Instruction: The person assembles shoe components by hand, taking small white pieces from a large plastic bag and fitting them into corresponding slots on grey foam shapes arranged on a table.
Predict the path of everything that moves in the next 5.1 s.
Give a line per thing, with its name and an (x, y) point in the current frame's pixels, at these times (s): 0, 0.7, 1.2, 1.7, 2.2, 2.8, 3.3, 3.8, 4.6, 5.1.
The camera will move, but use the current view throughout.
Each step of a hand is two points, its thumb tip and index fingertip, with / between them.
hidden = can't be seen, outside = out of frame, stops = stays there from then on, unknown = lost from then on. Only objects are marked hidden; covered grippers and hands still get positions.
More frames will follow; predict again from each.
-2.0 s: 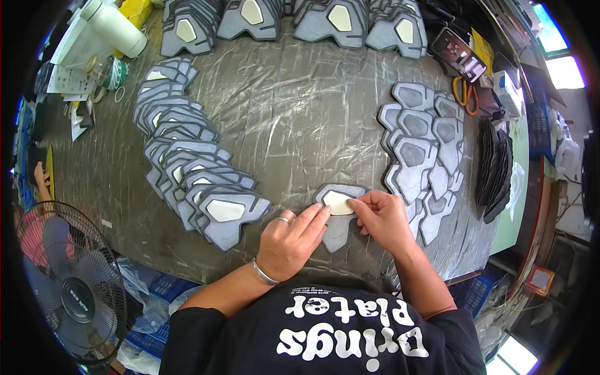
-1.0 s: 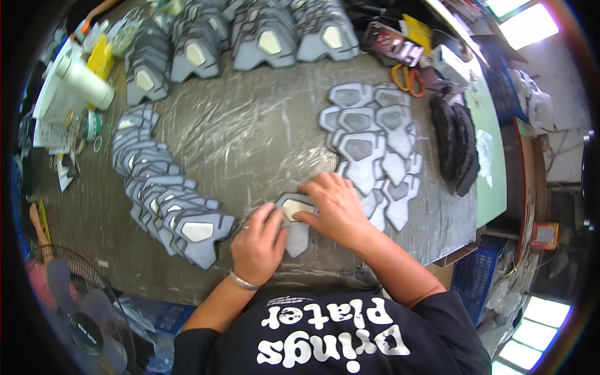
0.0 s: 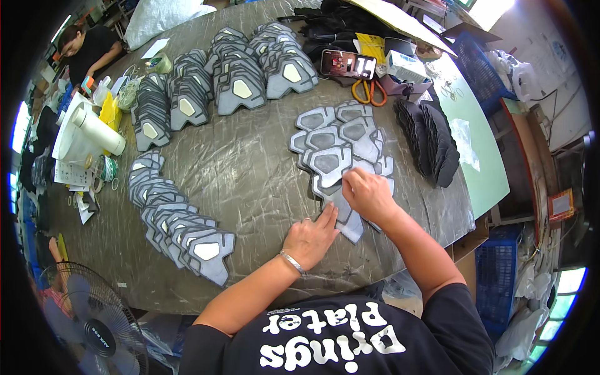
grey foam shoe panel: (331, 166) (353, 134) (394, 101) (297, 224) (304, 235) (304, 235) (306, 248) (309, 249) (307, 251) (299, 248)
white foam insert: hidden hidden hidden (233, 233) (274, 249) (295, 243) (293, 236) (296, 236) (297, 236) (288, 238)
left hand: (333, 234)/(335, 211) (336, 219)/(341, 200) (356, 188)/(356, 177) (224, 218)/(228, 203) (246, 227)/(278, 211) (295, 259)/(295, 243) (286, 259)/(280, 243) (288, 261)/(282, 244) (285, 260)/(287, 242) (276, 262)/(269, 246)
right hand: (345, 183)/(349, 183) (378, 140)/(377, 140) (426, 119)/(417, 117) (314, 257)/(310, 251) (288, 249)/(289, 243) (307, 251)/(302, 245) (304, 231)/(303, 236) (307, 233)/(310, 240) (307, 237)/(314, 240) (295, 240)/(295, 220)

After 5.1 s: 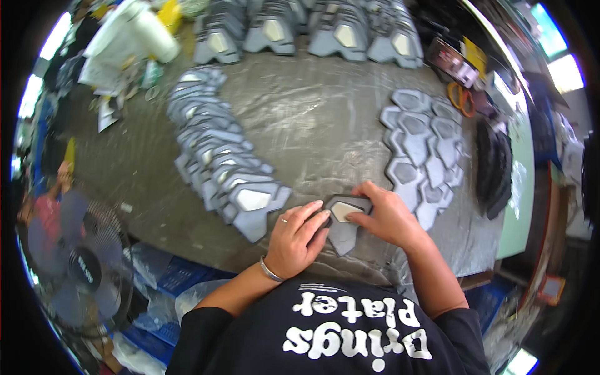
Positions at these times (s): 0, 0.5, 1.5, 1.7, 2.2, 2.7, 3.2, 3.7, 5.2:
grey foam shoe panel: (344, 223) (264, 190) (268, 194) (268, 196) hidden hidden hidden hidden hidden
white foam insert: (346, 212) (265, 186) (255, 194) (254, 195) hidden hidden hidden hidden hidden
stack of grey panels with white inserts: (214, 150) (214, 148) (218, 134) (218, 136) (213, 131) (217, 89) (214, 91) (207, 92) (198, 109)
clear plastic bag of white inserts: hidden (200, 312) (200, 312) (200, 312) (200, 312) hidden hidden hidden (224, 335)
left hand: (323, 232)/(325, 214) (265, 212)/(213, 190) (273, 207)/(207, 171) (270, 206)/(207, 171) (256, 190)/(207, 148) (212, 122)/(199, 77) (222, 146)/(194, 79) (207, 151)/(189, 80) (181, 334)/(183, 333)
right hand: (352, 216)/(358, 195) (276, 201)/(273, 161) (204, 72)/(222, 67) (197, 78)/(221, 66) (185, 88)/(200, 82) (223, 41)/(233, 31) (235, 79)/(259, 62) (222, 110)/(255, 74) (235, 275)/(229, 275)

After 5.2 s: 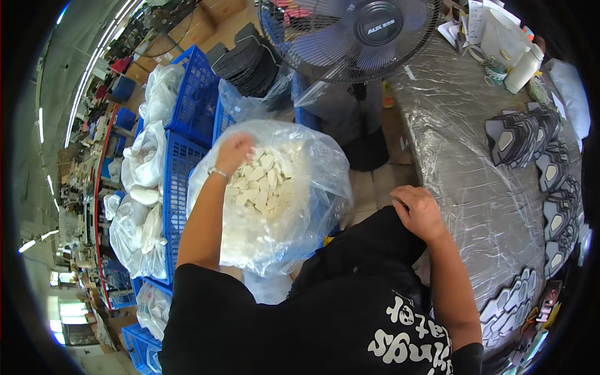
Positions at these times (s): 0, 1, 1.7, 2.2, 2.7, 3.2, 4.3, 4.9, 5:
clear plastic bag of white inserts: (269, 195) (267, 209) (268, 207) (269, 207) (263, 208) (264, 203) hidden hidden hidden
handful of white foam inserts: hidden hidden hidden hidden hidden (258, 238) (480, 244) stops
pile of empty grey foam panels: (508, 307) (508, 307) (508, 307) (508, 307) (508, 307) (508, 307) (495, 298) (488, 244) (492, 246)
grey foam shoe panel: hidden hidden hidden hidden hidden hidden (511, 311) (510, 254) (512, 256)
left hand: (252, 143)/(252, 145) (251, 183)/(249, 171) (244, 169)/(244, 162) (263, 185)/(265, 174) (256, 200)/(255, 186) (262, 233)/(267, 227) (482, 245)/(486, 240) (475, 243)/(480, 242) (478, 248)/(483, 247)
right hand: (398, 201)/(396, 195) (397, 202)/(396, 196) (399, 202)/(399, 197) (400, 202)/(399, 198) (396, 200)/(395, 197) (397, 205)/(396, 201) (512, 314)/(517, 316) (508, 259)/(517, 264) (509, 267)/(519, 270)

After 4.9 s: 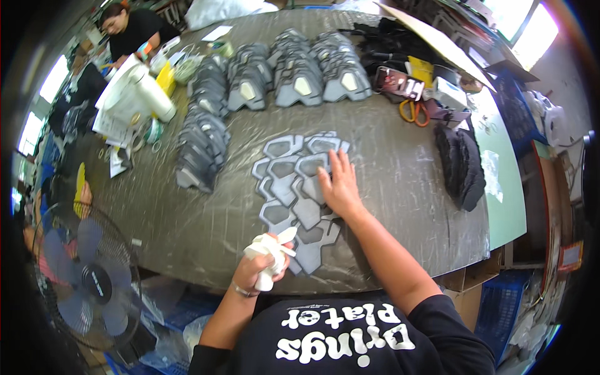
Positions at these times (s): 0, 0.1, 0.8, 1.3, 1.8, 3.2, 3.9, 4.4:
handful of white foam inserts: (269, 253) (272, 255) (290, 255) (289, 246) (294, 231) (323, 246) (344, 261) (347, 262)
grey foam shoe panel: (315, 172) (315, 174) (315, 176) (312, 175) (313, 177) (363, 242) stops
white foam insert: hidden hidden (322, 230) hidden hidden (370, 222) (364, 233) (362, 234)
left hand: (268, 258)/(277, 238) (271, 260)/(280, 238) (295, 254)/(303, 224) (295, 245)/(298, 227) (301, 232)/(307, 216) (336, 247)/(337, 229) (355, 266)/(352, 245) (358, 271)/(354, 245)
right hand: (322, 171)/(335, 150) (329, 174)/(339, 153) (337, 228)/(331, 227) (322, 203)/(336, 197) (325, 194)/(327, 195) (372, 226)/(362, 222) (375, 234)/(374, 238) (373, 234)/(375, 240)

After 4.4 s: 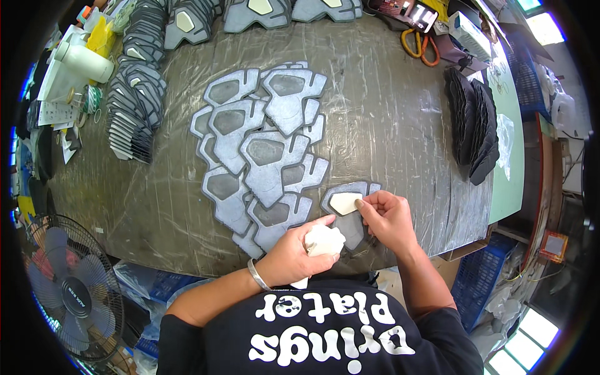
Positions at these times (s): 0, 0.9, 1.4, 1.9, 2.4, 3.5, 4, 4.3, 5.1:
handful of white foam inserts: (323, 242) (327, 239) (296, 240) (250, 242) (253, 238) (235, 174) (278, 101) (280, 102) (271, 261)
grey foam shoe panel: (348, 212) (347, 213) (381, 180) (389, 168) stops
white foam insert: (345, 202) (344, 202) (380, 170) (389, 158) stops
grey foam shoe panel: (269, 161) (269, 161) (269, 161) (269, 161) (269, 161) (269, 161) (265, 166) (248, 234) (309, 131)
white foam insert: hidden hidden hidden (276, 233) (280, 230) (307, 143) (290, 161) (274, 272) (375, 114)
left hand: (336, 258)/(334, 217) (339, 255)/(335, 207) (311, 254)/(309, 210) (259, 244)/(266, 215) (268, 243)/(265, 216) (254, 181)/(251, 154) (295, 111)/(295, 105) (294, 112)/(294, 106) (267, 267)/(266, 248)
right hand: (358, 204)/(361, 209) (357, 206)/(371, 200) (398, 171)/(403, 152) (289, 238)/(281, 223) (300, 226)/(294, 220) (310, 147)/(315, 142) (296, 169)/(300, 158) (286, 264)/(283, 261) (373, 127)/(372, 125)

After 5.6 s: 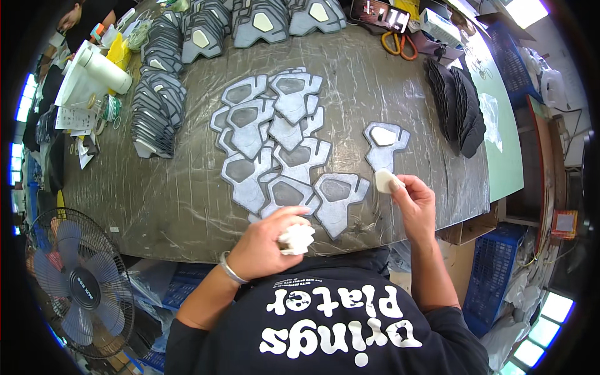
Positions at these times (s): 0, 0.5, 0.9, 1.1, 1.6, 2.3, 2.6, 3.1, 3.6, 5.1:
handful of white foam inserts: (296, 239) (325, 234) (324, 236) (324, 236) (326, 231) (321, 231) (252, 237) (278, 236) (255, 226) (289, 222)
grey foam shoe panel: (337, 200) (337, 200) (337, 203) (337, 202) (337, 202) (339, 200) (397, 147) stops
white foam insert: (385, 181) (350, 185) (337, 193) (338, 194) (335, 192) (337, 193) (397, 137) stops
grey foam shoe panel: (287, 200) (287, 200) (287, 200) (287, 200) (287, 200) (287, 200) (287, 200) (289, 200) (321, 195) (318, 195)
left hand: (301, 249)/(307, 225) (322, 245)/(326, 219) (323, 249)/(326, 219) (324, 249)/(327, 218) (325, 241)/(327, 215) (320, 240)/(324, 213) (269, 244)/(262, 221) (293, 250)/(293, 230) (268, 229)/(271, 201) (305, 228)/(304, 210)
right hand: (390, 185)/(386, 182) (363, 189)/(357, 195) (350, 192)/(353, 200) (350, 193)/(355, 202) (347, 194)/(355, 202) (357, 191)/(361, 173) (388, 166)/(392, 145) (329, 194)/(332, 181) (350, 180)/(347, 170) (350, 189)/(350, 193)

